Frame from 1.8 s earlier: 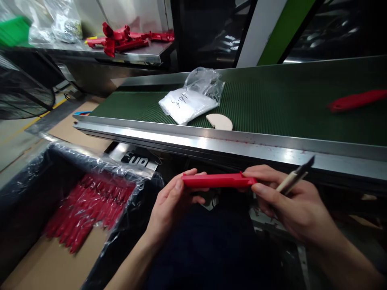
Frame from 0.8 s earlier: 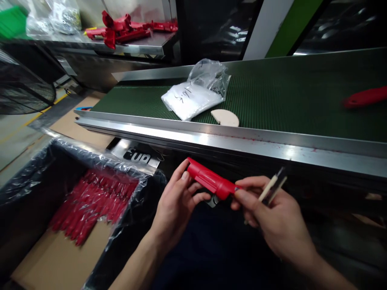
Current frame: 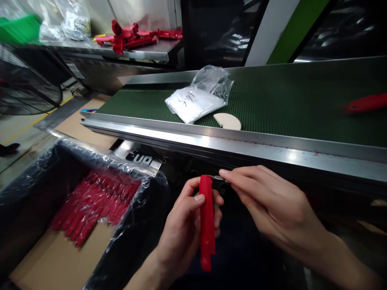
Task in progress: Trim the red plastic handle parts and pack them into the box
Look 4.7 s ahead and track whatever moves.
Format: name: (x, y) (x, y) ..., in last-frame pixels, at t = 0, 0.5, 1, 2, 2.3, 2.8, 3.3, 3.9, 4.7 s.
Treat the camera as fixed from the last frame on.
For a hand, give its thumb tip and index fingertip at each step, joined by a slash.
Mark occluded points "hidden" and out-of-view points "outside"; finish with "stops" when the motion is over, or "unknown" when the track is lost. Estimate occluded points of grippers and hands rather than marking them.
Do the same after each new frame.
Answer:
red plastic handle part: (207, 222) (207, 223) (207, 224) (197, 216) (201, 226) (204, 227) (207, 240) (201, 247) (204, 257)
cream-handled trimming knife: (245, 182) (245, 184) (245, 188) (255, 195) (260, 191) (260, 193) (269, 186) (256, 202) (264, 204)
left hand: (202, 196)/(210, 185) (204, 197)/(212, 187) (204, 196)/(211, 188) (212, 202)/(205, 183) (220, 218)/(211, 195) (224, 219)/(215, 198) (229, 239)/(220, 216) (211, 227)/(218, 206) (212, 226)/(221, 220)
right hand: (241, 191)/(222, 173) (241, 195)/(220, 177) (241, 201)/(221, 183) (253, 211)/(230, 194) (252, 201)/(229, 187) (251, 204)/(230, 191) (260, 198)/(241, 183) (250, 213)/(229, 198) (257, 216)/(234, 206)

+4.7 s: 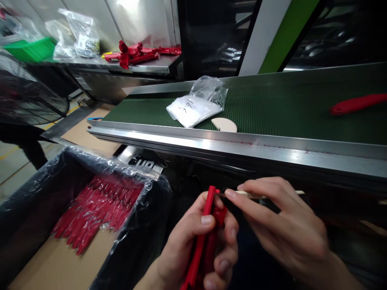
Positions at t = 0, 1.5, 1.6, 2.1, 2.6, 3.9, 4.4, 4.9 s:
red plastic handle part: (204, 240) (204, 248) (204, 249) (200, 251) (207, 251) (253, 106) (259, 108) (259, 108)
red plastic handle part: (359, 104) (359, 104) (359, 104) (359, 104) (359, 104) (359, 104) (359, 93) (313, 121)
cream-handled trimming knife: (257, 194) (260, 200) (260, 201) (296, 197) (261, 204) hidden hidden hidden
left hand: (211, 214)/(219, 209) (208, 217)/(219, 215) (209, 218)/(219, 214) (204, 217)/(218, 226) (210, 219)/(234, 250) (269, 104)/(272, 93) (367, 92)/(357, 80) outside/(365, 73)
right hand: (253, 207)/(230, 197) (252, 211)/(230, 203) (252, 211)/(231, 203) (274, 202)/(265, 189) (252, 212)/(231, 205) unknown

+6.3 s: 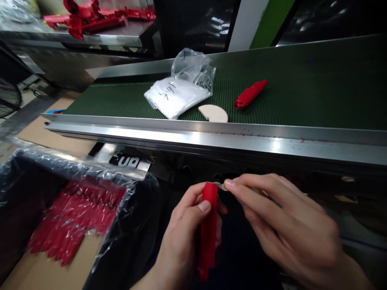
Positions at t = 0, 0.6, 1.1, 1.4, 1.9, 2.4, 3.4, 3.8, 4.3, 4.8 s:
red plastic handle part: (208, 230) (207, 229) (206, 229) (204, 227) (195, 215) (189, 200) (190, 191) (197, 189) (200, 191) (197, 198)
cream-handled trimming knife: (257, 192) (257, 193) (252, 191) (245, 195) (235, 215) (230, 223) (232, 224) (238, 227) (239, 228) (239, 216)
left hand: (208, 200)/(220, 196) (207, 199)/(218, 191) (206, 199)/(218, 193) (202, 194)/(215, 191) (192, 182)/(204, 181) (184, 171)/(193, 166) (182, 166)/(187, 161) (188, 175)/(186, 164) (183, 178)/(187, 165) (170, 177)/(190, 165)
right hand: (249, 201)/(227, 186) (249, 204)/(227, 188) (245, 202)/(224, 187) (242, 207)/(219, 192) (235, 229)/(208, 216) (228, 234)/(204, 228) (230, 233)/(211, 217) (212, 223)/(210, 202) (218, 222)/(215, 202) (221, 216)/(208, 205)

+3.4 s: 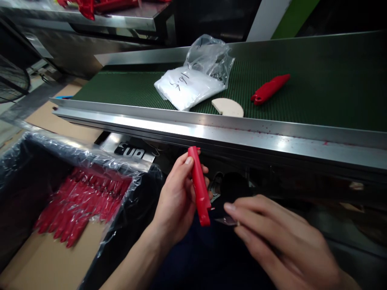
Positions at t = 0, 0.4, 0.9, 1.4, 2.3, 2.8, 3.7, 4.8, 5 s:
red plastic handle part: (200, 186) (208, 184) (210, 187) (207, 194) (216, 211) (221, 222) (233, 233) (216, 224) (214, 222)
cream-handled trimming knife: (248, 223) (253, 226) (252, 227) (253, 215) (261, 195) (276, 219) (276, 213) (273, 206) (273, 206)
left hand: (194, 160)/(198, 155) (200, 168)/(198, 157) (195, 172)/(198, 159) (182, 169)/(202, 159) (209, 179)/(222, 173) (217, 188)/(228, 188) (243, 227)/(232, 199) (223, 200)/(225, 191) (224, 200)/(223, 191)
right hand: (244, 232)/(225, 214) (223, 220)/(223, 198) (229, 219)/(226, 199) (232, 213)/(218, 201) (256, 210)/(237, 191) (242, 212)/(229, 196) (241, 205)/(232, 200) (253, 213)/(238, 199) (254, 216)/(239, 201)

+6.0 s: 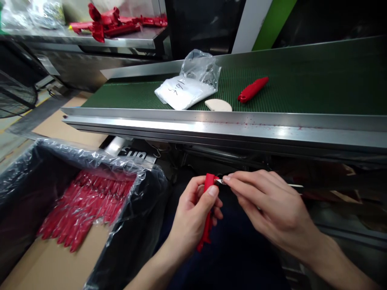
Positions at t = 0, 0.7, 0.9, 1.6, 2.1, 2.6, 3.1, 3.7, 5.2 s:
red plastic handle part: (207, 211) (212, 207) (212, 207) (215, 211) (219, 209) (225, 195) (216, 191) (214, 193) (211, 214)
cream-handled trimming knife: (256, 184) (267, 184) (266, 183) (270, 181) (265, 177) (275, 173) (268, 175) (268, 178) (260, 171)
left hand: (217, 185)/(216, 185) (224, 184)/(219, 184) (225, 186)/(220, 185) (227, 179)/(225, 182) (229, 177)/(232, 180) (241, 188)/(239, 182) (231, 184)/(225, 175) (226, 185)/(222, 176) (219, 181)/(253, 199)
right hand: (242, 194)/(225, 181) (246, 196)/(232, 181) (248, 195)/(233, 180) (256, 193)/(242, 179) (254, 189)/(240, 175) (263, 183)/(253, 169) (257, 187)/(241, 172) (254, 189)/(240, 175) (254, 187)/(239, 177)

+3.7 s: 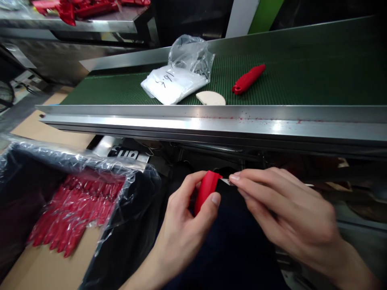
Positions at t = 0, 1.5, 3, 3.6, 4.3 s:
red plastic handle part: (204, 201) (200, 230) (194, 220) (212, 222) (223, 239)
cream-handled trimming knife: (265, 184) (255, 175) (254, 173) (261, 176) (279, 184)
left hand: (217, 193)/(214, 181) (210, 189)/(247, 211) (204, 185)/(235, 190) (213, 183)/(253, 196) (223, 197)/(269, 218)
right hand: (249, 195)/(232, 182) (249, 192)/(232, 184) (250, 188)/(233, 175) (257, 190)/(238, 180) (268, 201)/(245, 192)

